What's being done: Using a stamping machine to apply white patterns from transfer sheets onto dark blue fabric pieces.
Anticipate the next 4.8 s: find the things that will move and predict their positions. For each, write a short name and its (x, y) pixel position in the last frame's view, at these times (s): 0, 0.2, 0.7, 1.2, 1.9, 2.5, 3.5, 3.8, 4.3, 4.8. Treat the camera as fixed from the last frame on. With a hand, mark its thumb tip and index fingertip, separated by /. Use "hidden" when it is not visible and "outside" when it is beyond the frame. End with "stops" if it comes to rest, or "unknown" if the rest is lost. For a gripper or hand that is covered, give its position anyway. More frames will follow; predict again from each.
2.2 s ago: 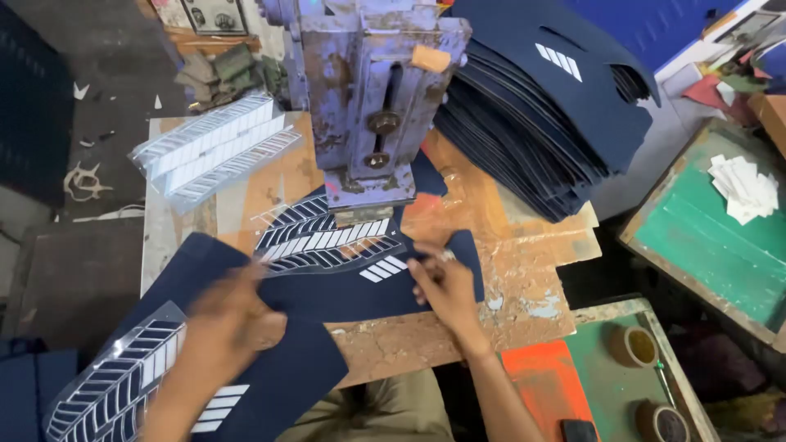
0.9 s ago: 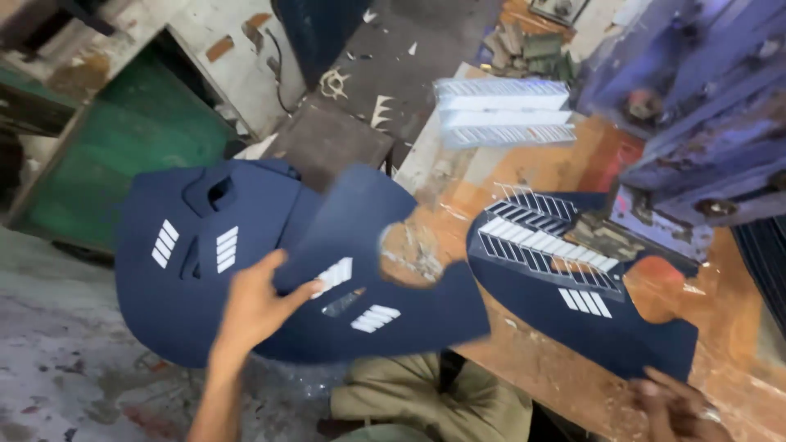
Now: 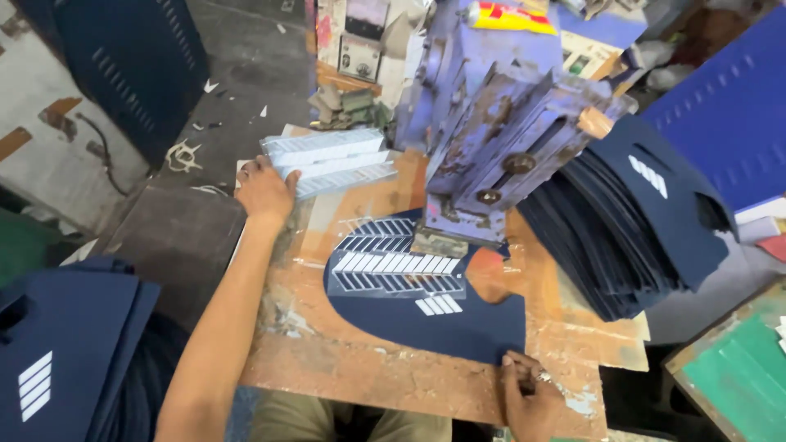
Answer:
dark blue fabric piece: (411, 295) (411, 295) (411, 295) (411, 295) (411, 295) (409, 296) (303, 306) stops
dark blue fabric piece: (657, 190) (657, 190) (657, 190) (657, 190) (657, 190) (657, 190) (454, 298) (431, 341) (422, 285) (424, 294)
clear transfer sheet with white stripes: (395, 260) (395, 260) (395, 260) (395, 260) (395, 260) (388, 277) (228, 321) stops
clear transfer sheet with white stripes: (329, 162) (329, 159) (330, 160) (325, 158) (401, 354) (535, 362) (581, 387) (581, 387) (581, 387) (580, 407)
left hand: (304, 177)/(270, 164) (297, 173)/(257, 153) (293, 169)/(272, 158) (269, 154)/(267, 159) (334, 333)/(333, 311) (403, 255)/(381, 214) (331, 232)/(364, 240) (422, 329)/(400, 257) (414, 268)/(390, 215) (410, 310)/(402, 258)
right hand: (509, 359)/(514, 354) (506, 356)/(512, 350) (505, 354)/(510, 350) (504, 353)/(510, 349) (457, 363)/(461, 356) (588, 375)/(594, 388) (498, 391)/(476, 357) (480, 351)/(496, 314) (464, 282)/(483, 253) (624, 436)/(630, 432)

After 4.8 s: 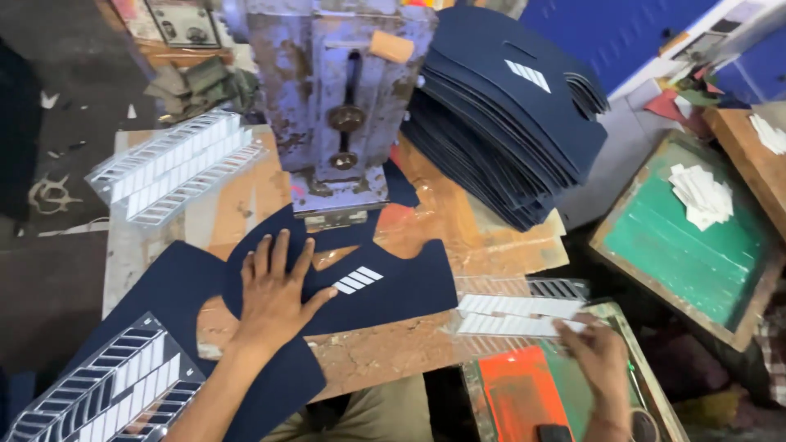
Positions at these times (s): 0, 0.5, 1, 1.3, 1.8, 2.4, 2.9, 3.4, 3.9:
dark blue fabric piece: (172, 356) (172, 356) (172, 356) (172, 356) (172, 356) (172, 356) (199, 391) (171, 408) (92, 430)
dark blue fabric piece: (338, 270) (321, 265) (337, 268) (335, 267) (335, 265) (340, 266) (321, 264) stops
clear transfer sheet with white stripes: (108, 390) (108, 390) (108, 390) (108, 390) (108, 390) (108, 390) (144, 432) outside hidden
clear transfer sheet with white stripes: (518, 316) (355, 299) (377, 226) (378, 223) (380, 220) (380, 219) (364, 227) stops
left hand: (332, 289)/(307, 240) (315, 297)/(308, 242) (336, 283)/(294, 227) (328, 269)/(311, 236) (328, 272)/(312, 237) (325, 275)/(310, 239) (166, 386)/(150, 351) (140, 358)/(164, 350) outside
right hand: (560, 326)/(565, 320) (403, 288)/(401, 275) (420, 213)/(421, 199) (421, 210)/(423, 195) (420, 204)/(422, 191) (423, 208)/(424, 193) (346, 309)/(343, 298) outside unknown

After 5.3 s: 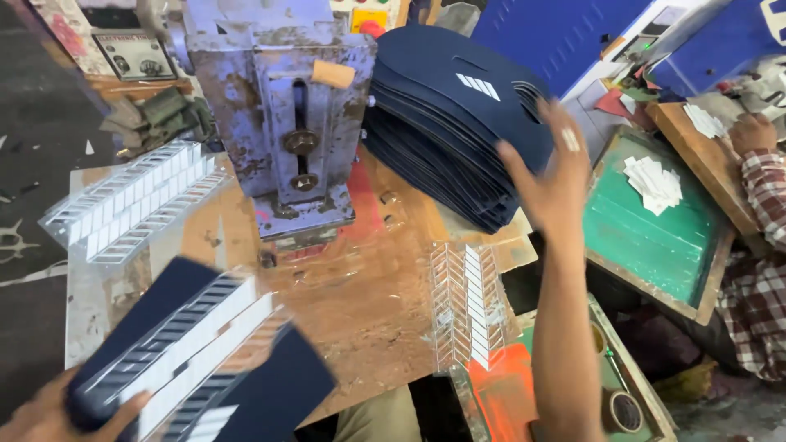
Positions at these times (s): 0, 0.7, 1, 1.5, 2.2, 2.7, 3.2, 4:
dark blue fabric piece: (203, 362) (136, 403) stops
dark blue fabric piece: (473, 86) (337, 293) (330, 347) (307, 296) (313, 292) stops
clear transfer sheet with white stripes: (467, 307) (467, 307) (467, 307) (467, 307) (467, 307) (470, 311) (523, 288) (352, 237)
clear transfer sheet with white stripes: (196, 356) (124, 402) stops
left hand: (142, 397)/(107, 362) (203, 300)/(222, 275) (322, 338)/(276, 271) (295, 274)/(252, 221) (307, 272)/(275, 228) (306, 272)/(278, 231) (308, 281)/(280, 245) (316, 304)/(276, 255)
right hand: (507, 152)/(534, 119) (414, 353)/(388, 329) (382, 335)/(388, 304) (344, 274)/(355, 229) (393, 336)/(404, 294) (481, 355)/(476, 355) (548, 322)/(553, 320) (395, 214)/(392, 208)

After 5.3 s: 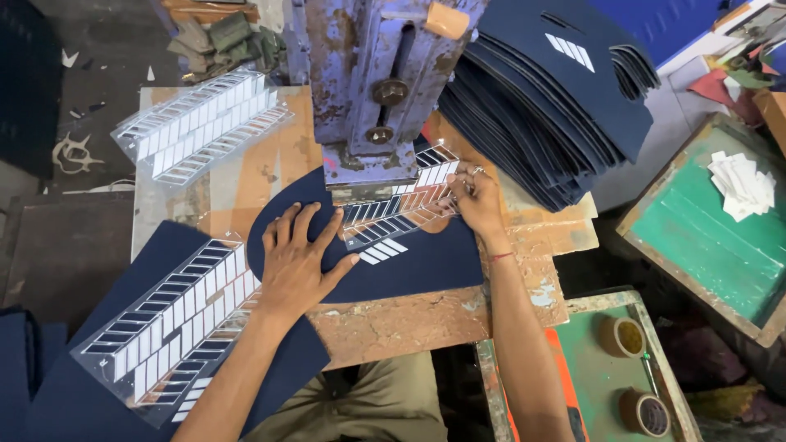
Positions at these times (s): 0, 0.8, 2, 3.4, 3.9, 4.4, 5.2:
dark blue fabric piece: (172, 338) (202, 384) outside hidden hidden hidden hidden
dark blue fabric piece: (356, 246) (351, 240) (351, 240) (199, 322) (171, 335) stops
dark blue fabric piece: (565, 55) (565, 55) hidden (640, 7) (361, 304) (353, 245) (350, 249)
clear transfer sheet with white stripes: (399, 200) (395, 206) (395, 206) (177, 311) (159, 326) stops
clear transfer sheet with white stripes: (174, 329) (203, 376) (496, 232) (522, 294) (522, 294) (522, 294) (527, 319)
left hand: (356, 258)/(337, 214) (143, 428)/(130, 377) outside (171, 330)/(115, 283) (352, 292)/(320, 223) (338, 226)/(300, 171) (335, 272)/(316, 219)
right hand: (450, 178)/(447, 170) (422, 337)/(446, 260) (534, 242)/(536, 243) (675, 67)/(669, 70) (418, 355)/(412, 321) (390, 228)/(399, 189) (565, 312)/(575, 304)

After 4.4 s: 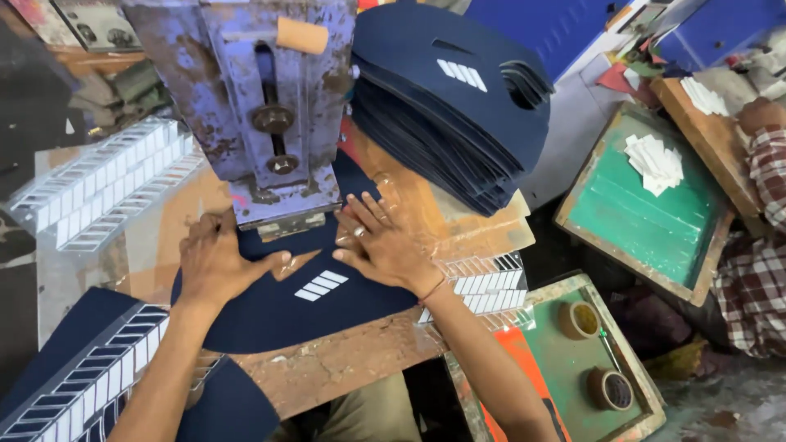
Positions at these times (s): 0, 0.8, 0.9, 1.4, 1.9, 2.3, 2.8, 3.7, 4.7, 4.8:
dark blue fabric piece: (123, 381) (123, 381) (123, 381) (123, 381) (123, 381) (123, 381) (159, 432) outside hidden hidden
clear transfer sheet with white stripes: (98, 387) (98, 387) (98, 387) (98, 387) (98, 387) (98, 387) (178, 428) (437, 256) (469, 296) (469, 296)
clear transfer sheet with white stripes: (479, 295) (479, 320) (381, 286) (309, 241) (307, 241) (305, 248) (291, 243) (291, 243) (297, 252) (290, 253)
left hand: (283, 260)/(236, 210) (284, 307)/(256, 258) (284, 306)/(257, 258) (286, 302)/(233, 250) (282, 297)/(253, 257) (259, 317)/(226, 268) outside/(92, 430) (187, 394)/(178, 340) (299, 238)/(252, 196) (284, 243)/(240, 201)
right hand: (335, 254)/(339, 214) (507, 309)/(515, 299) (432, 288)/(434, 278) (359, 229)/(359, 216) (358, 223)/(358, 215) (363, 234)/(368, 211) (326, 363)/(342, 273) (479, 257)/(483, 244) (509, 218)/(546, 180) (484, 149)/(527, 98)

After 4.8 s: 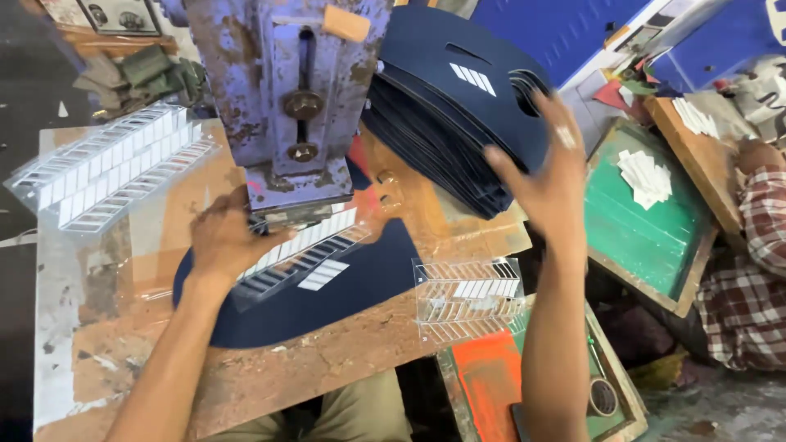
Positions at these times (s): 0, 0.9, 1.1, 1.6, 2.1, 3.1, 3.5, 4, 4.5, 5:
dark blue fabric piece: (297, 270) (102, 383) (102, 383) (102, 383) (102, 383) (102, 383) (102, 383) (103, 416) (224, 401) (231, 385)
dark blue fabric piece: (469, 80) (311, 327) (311, 309) (304, 270) (296, 275) (298, 276) (299, 273) (290, 270) stops
clear transfer sheet with white stripes: (469, 298) (469, 298) (469, 298) (469, 298) (529, 295) (305, 240) (301, 241) (291, 237) stops
clear transfer sheet with white stripes: (301, 249) (47, 416) (47, 416) (47, 416) (47, 416) (47, 416) (47, 416) (47, 416) (183, 420) outside
left hand: (289, 239)/(246, 196) (284, 318)/(248, 259) (295, 297)/(240, 236) (291, 250)/(235, 202) (282, 299)/(257, 246) (282, 285)/(252, 244) (281, 287)/(252, 246) (206, 317)/(161, 265) (194, 381)/(186, 348) (235, 289)/(241, 300)
right hand: (492, 157)/(536, 109) (371, 378)/(358, 343) (356, 293)/(357, 248) (352, 253)/(360, 214) (512, 310)/(538, 292) (359, 208)/(363, 195) (358, 207)/(361, 193) (377, 235)/(380, 214) (320, 342)/(330, 285) outside

